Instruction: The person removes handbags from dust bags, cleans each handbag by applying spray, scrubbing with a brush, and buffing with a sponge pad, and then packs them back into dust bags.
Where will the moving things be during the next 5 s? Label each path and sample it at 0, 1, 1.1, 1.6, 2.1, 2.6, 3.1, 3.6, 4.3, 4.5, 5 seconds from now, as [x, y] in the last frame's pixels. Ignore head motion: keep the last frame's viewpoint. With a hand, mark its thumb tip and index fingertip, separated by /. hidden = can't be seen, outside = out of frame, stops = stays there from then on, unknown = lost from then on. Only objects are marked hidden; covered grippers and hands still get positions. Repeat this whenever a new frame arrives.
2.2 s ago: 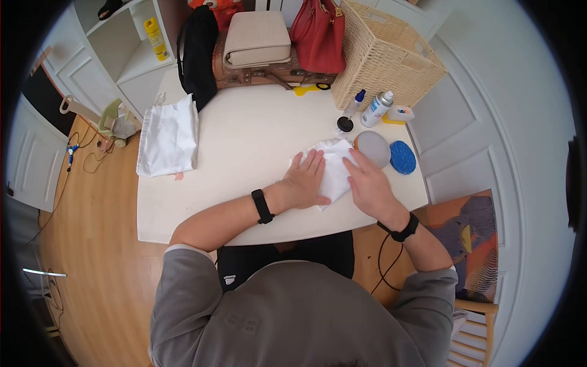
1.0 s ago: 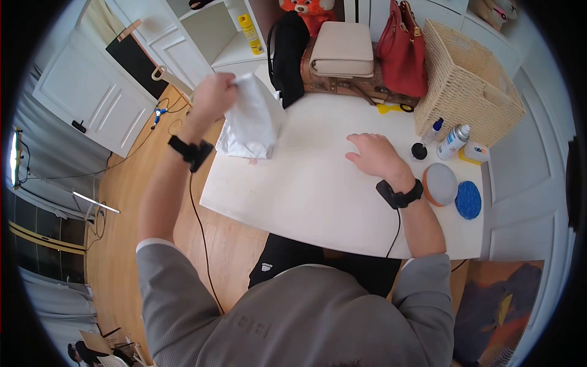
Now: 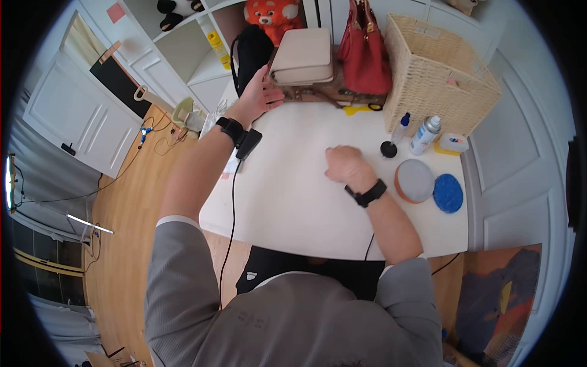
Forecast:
black Celine dust bag: [251, 57] [236, 47] [220, 36] [271, 150] [302, 190] [307, 183] [311, 185] [313, 187] [295, 192] [285, 191] [289, 203]
left hand: [268, 66]/[271, 84] [214, 35]/[211, 38] [196, 27]/[195, 30] [240, 132]/[246, 122] [310, 181]/[325, 141] [327, 178]/[334, 138] [329, 174]/[332, 132] [331, 174]/[329, 141] [314, 179]/[307, 151] [279, 170]/[264, 164] [308, 184]/[313, 163]
right hand: [330, 171]/[334, 162] [324, 168]/[328, 147] [324, 168]/[327, 148] [327, 144]/[363, 88] [341, 175]/[348, 153] [348, 169]/[349, 153] [347, 164]/[348, 147] [350, 165]/[352, 148] [345, 180]/[339, 160] [343, 179]/[334, 157] [342, 183]/[329, 168]

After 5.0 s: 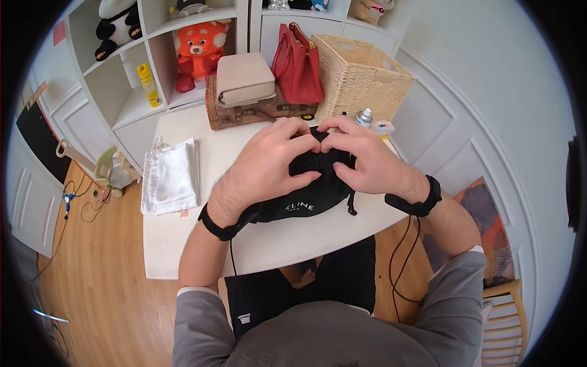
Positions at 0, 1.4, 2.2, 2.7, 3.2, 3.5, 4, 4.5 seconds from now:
black Celine dust bag: [303, 193] [299, 178] [293, 198] [290, 208] [292, 218] [295, 213] [300, 209] [291, 212]
left hand: [309, 173]/[313, 150] [275, 161]/[253, 147] [253, 172]/[253, 146] [254, 202]/[245, 177] [261, 220]/[257, 190] [256, 222]/[254, 195] [255, 214]/[261, 192] [249, 189]/[246, 190]
right hand: [338, 163]/[326, 152] [362, 155]/[364, 143] [343, 180]/[341, 140] [332, 200]/[324, 173] [322, 208]/[314, 177] [336, 187]/[322, 147] [312, 166]/[297, 142] [322, 177]/[300, 149]

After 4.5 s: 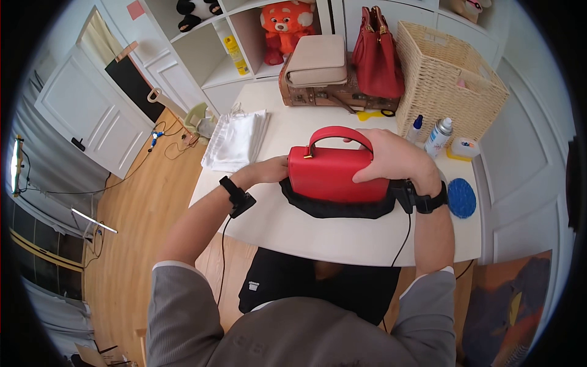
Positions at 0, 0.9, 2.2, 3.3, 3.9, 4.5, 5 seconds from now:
black Celine dust bag: [336, 207] [330, 194] [318, 193] [306, 201] [281, 180] [275, 159] [298, 213]
red top-handle box handbag: [337, 173] [322, 161] [344, 138] [336, 140] stops
left hand: [300, 171]/[301, 171] [281, 176]/[287, 166] [256, 185]/[263, 179] [246, 184]/[253, 179] [207, 128]/[195, 131] [186, 79]/[194, 64] [233, 171]/[247, 176]
right hand: [358, 182]/[348, 144] [341, 163]/[340, 144] [352, 134]/[362, 105] [374, 228]/[379, 209] [414, 149]/[438, 150] [361, 175]/[359, 145] [383, 181]/[371, 175]

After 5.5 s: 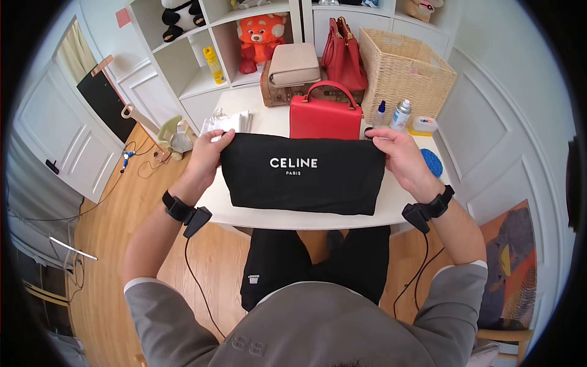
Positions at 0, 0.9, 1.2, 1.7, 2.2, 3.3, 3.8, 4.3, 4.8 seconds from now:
black Celine dust bag: [301, 172] [288, 146] [282, 143] [281, 172] [296, 176] [203, 77] [226, 138] [220, 138] [220, 138]
red top-handle box handbag: [326, 120] [326, 120] [326, 120] [326, 120] [326, 120] [326, 120] [326, 120] [326, 120] [315, 126]
left hand: [233, 133]/[233, 138] [226, 108]/[223, 105] [266, 92]/[262, 75] [237, 151]/[242, 152] [276, 160]/[280, 150] [185, 103]/[182, 86] [229, 146]/[221, 127] [242, 154]/[230, 136] [262, 135]/[247, 104]
right hand: [373, 141]/[365, 132] [369, 158]/[371, 149] [308, 164]/[304, 141] [310, 167]/[303, 160] [308, 142]/[303, 142] [235, 92]/[234, 86] [254, 189]/[240, 174] [343, 103]/[358, 80] [331, 132]/[337, 115]

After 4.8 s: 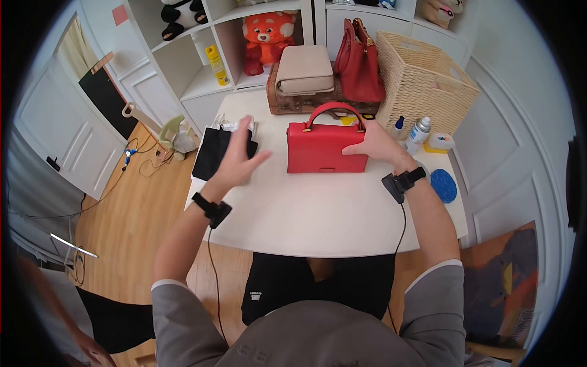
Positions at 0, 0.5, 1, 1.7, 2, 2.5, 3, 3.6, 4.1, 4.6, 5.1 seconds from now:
red top-handle box handbag: [327, 147] [324, 151] [313, 140] [310, 133] [314, 116] [314, 116] [314, 116] [314, 116] [314, 116] [318, 135] [306, 133]
black brush: hidden hidden hidden [413, 40] [346, 87] [338, 129] [336, 134] [336, 133] [342, 115] [423, 47] hidden
left hand: [267, 153]/[250, 117] [307, 161]/[299, 143] [308, 156]/[300, 135] [313, 145]/[310, 115] [328, 129]/[308, 72] [332, 147]/[335, 120] [334, 154]/[332, 127] [331, 155]/[331, 125] [329, 146]/[329, 102] [315, 150]/[309, 126] [316, 148]/[307, 127]
right hand: [344, 153]/[351, 132] [349, 135]/[360, 104] [386, 65]/[405, 73] [424, 37]/[423, 42] [371, 85]/[373, 88] [362, 128]/[362, 126] [364, 140]/[349, 122] [367, 136]/[356, 119] [380, 124]/[364, 104] [438, 49]/[429, 32] [410, 70]/[401, 74]

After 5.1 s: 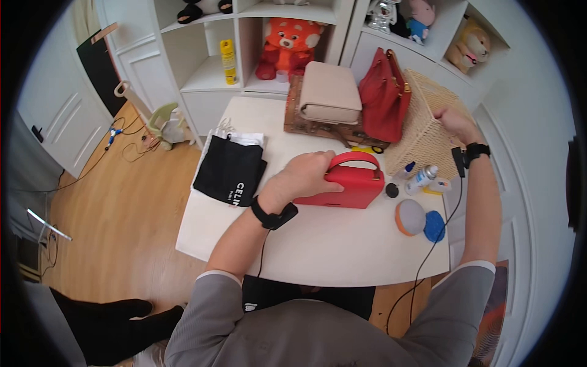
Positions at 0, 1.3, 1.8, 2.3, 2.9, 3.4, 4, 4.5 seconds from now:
red top-handle box handbag: [344, 185] [350, 190] [362, 191] [363, 189] [357, 184] [350, 184] [347, 181] [347, 176]
white and blue aerosol spray can: [421, 180] [421, 180] [421, 180] [421, 180] [439, 179] [423, 198] [398, 198] [379, 211]
left hand: [338, 189]/[331, 164] [329, 190]/[326, 164] [327, 196]/[324, 172] [325, 191]/[321, 168] [326, 184]/[318, 159] [327, 184]/[320, 159] [334, 167]/[320, 149] [334, 157]/[320, 146]
right hand: [433, 121]/[424, 122] [402, 172]/[408, 149] [358, 198]/[376, 168] [431, 183]/[448, 171] [432, 177]/[455, 158] [406, 187]/[429, 160] [384, 200]/[389, 178] [380, 213]/[379, 194]

